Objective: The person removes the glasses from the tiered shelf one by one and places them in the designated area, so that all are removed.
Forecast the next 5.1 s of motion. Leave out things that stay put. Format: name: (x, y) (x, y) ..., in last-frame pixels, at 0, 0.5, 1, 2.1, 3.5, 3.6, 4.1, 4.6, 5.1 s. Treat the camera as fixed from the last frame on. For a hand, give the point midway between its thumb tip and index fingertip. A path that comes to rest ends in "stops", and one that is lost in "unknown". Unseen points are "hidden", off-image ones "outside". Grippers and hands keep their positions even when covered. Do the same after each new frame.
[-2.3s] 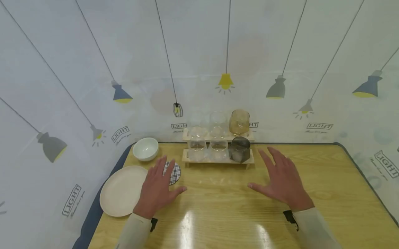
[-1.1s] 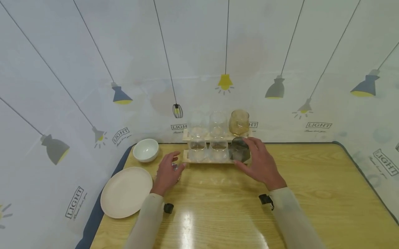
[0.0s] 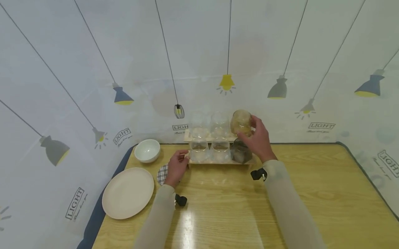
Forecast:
amber faceted glass: (241, 123) (242, 123) (253, 121) (224, 171) (202, 185) stops
right hand: (243, 123) (241, 122) (253, 121) (223, 167) (202, 177) (203, 174) (210, 158) (220, 129) (220, 119)

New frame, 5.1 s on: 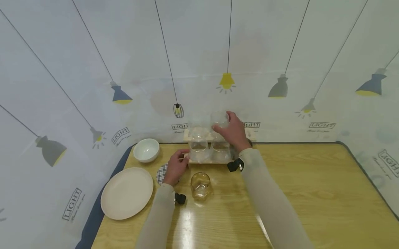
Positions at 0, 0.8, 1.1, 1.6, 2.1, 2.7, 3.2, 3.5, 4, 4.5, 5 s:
clear faceted glass: (219, 122) (224, 121) (223, 131) (227, 161) (225, 179) (225, 186) stops
right hand: (220, 119) (222, 118) (221, 130) (226, 158) (222, 175) (223, 181) (224, 180) (225, 172) (222, 155) (214, 136) (204, 121)

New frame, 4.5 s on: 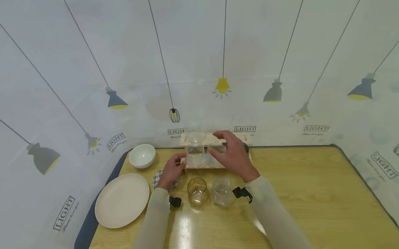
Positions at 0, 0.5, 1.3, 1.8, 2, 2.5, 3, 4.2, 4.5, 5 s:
clear faceted glass: (196, 129) (196, 129) (194, 129) (203, 122) (209, 125) (224, 144) (242, 167) (247, 189) stops
right hand: (210, 140) (201, 125) (195, 128) (204, 121) (208, 123) (222, 142) (241, 164) (244, 184) (245, 181) (246, 158)

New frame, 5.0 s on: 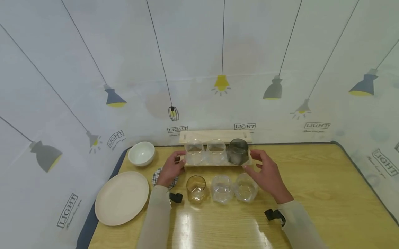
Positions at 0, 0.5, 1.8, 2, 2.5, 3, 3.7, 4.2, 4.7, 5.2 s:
smoky grey faceted glass: (238, 151) (237, 151) (226, 175) (217, 190) (201, 216) (195, 221) stops
right hand: (245, 156) (237, 147) (225, 172) (217, 186) (201, 212) (194, 217) (196, 214) (202, 188) (213, 156) (216, 146)

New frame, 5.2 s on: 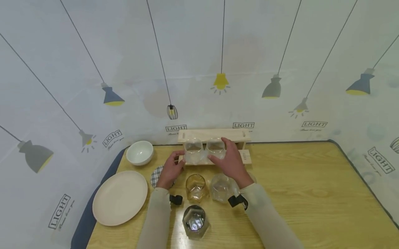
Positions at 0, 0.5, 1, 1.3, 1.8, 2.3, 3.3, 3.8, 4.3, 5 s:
clear gold-rimmed glass: (216, 151) (216, 151) (219, 153) (220, 161) (222, 183) (224, 209) (226, 216) stops
right hand: (215, 145) (216, 146) (218, 149) (219, 158) (220, 178) (222, 203) (225, 210) (229, 192) (217, 167) (194, 142)

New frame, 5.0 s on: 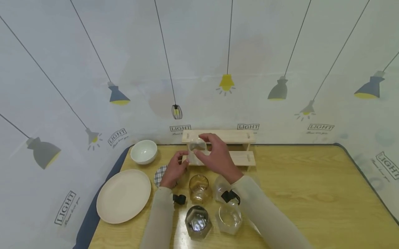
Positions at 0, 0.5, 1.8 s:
clear gold-rimmed glass: (198, 151) (198, 151) (221, 167)
right hand: (198, 142) (196, 143) (219, 160)

